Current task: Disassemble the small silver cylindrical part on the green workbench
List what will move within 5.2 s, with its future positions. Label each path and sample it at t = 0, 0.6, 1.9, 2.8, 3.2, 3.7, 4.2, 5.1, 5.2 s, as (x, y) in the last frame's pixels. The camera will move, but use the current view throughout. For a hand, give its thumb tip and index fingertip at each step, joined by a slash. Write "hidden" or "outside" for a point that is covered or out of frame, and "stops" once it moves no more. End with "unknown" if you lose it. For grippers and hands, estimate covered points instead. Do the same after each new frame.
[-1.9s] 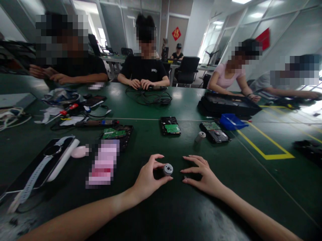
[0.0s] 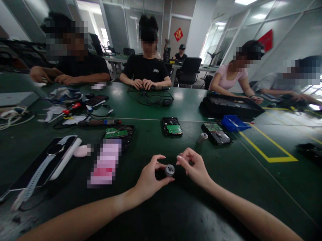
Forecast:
tiny metal ring: (180, 155) hidden hidden hidden (179, 168) hidden hidden hidden hidden
left hand: (173, 180)/(166, 159) (173, 180)/(166, 159) (173, 179)/(166, 159) (173, 180)/(166, 159) (173, 180)/(167, 160) (173, 180)/(168, 161) (172, 182)/(173, 167) stops
right hand: (177, 159)/(181, 162) (187, 155)/(182, 156) (171, 171)/(170, 168) (184, 177)/(184, 175) (184, 172)/(184, 169) (174, 170)/(172, 170) (177, 170)/(173, 160) (173, 180)/(167, 166) (173, 180)/(167, 166)

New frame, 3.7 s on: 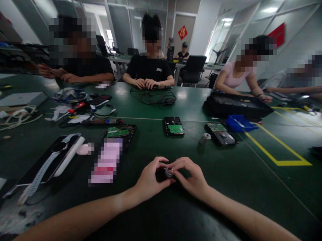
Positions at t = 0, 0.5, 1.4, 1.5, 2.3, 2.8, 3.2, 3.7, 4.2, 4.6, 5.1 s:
left hand: (173, 181)/(169, 162) (172, 183)/(173, 168) (171, 176)/(173, 168) (171, 176)/(172, 169) (170, 163)/(171, 163) (153, 175)/(156, 171) (150, 176)/(151, 173) (174, 169)/(173, 167) (173, 168)/(174, 168) (174, 170)/(174, 169) (172, 172)/(177, 169)
right hand: (174, 171)/(172, 171) (177, 171)/(174, 161) (174, 181)/(168, 167) (173, 181)/(167, 167) (172, 182)/(168, 168) (171, 181)/(167, 167) (170, 180)/(167, 167) (170, 181)/(167, 167) stops

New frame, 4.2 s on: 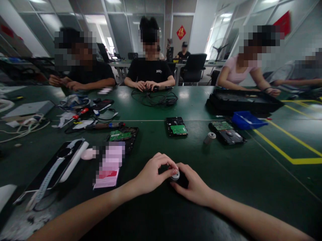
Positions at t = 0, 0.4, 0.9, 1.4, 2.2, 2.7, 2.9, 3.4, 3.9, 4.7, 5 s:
tiny metal ring: hidden hidden hidden hidden hidden hidden hidden hidden hidden (162, 165) (154, 174)
left hand: (176, 171)/(178, 171) (177, 173)/(177, 172) (176, 175)/(180, 172) (174, 177)/(179, 167) (174, 170)/(177, 172) (174, 169)/(176, 172) (175, 170)/(179, 168) (177, 174)/(177, 169) (172, 170)/(172, 171) (159, 162)/(156, 158) (156, 177)/(153, 166)

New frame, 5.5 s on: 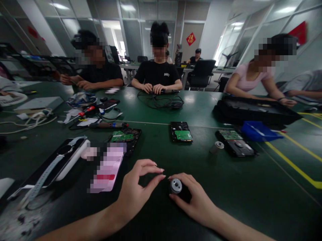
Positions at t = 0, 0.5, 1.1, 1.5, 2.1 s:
tiny metal ring: (165, 175) (177, 183) hidden hidden hidden
left hand: (161, 175)/(160, 170) (172, 181)/(175, 177) (175, 184)/(178, 180) (175, 185)/(180, 179) (182, 186)/(175, 181)

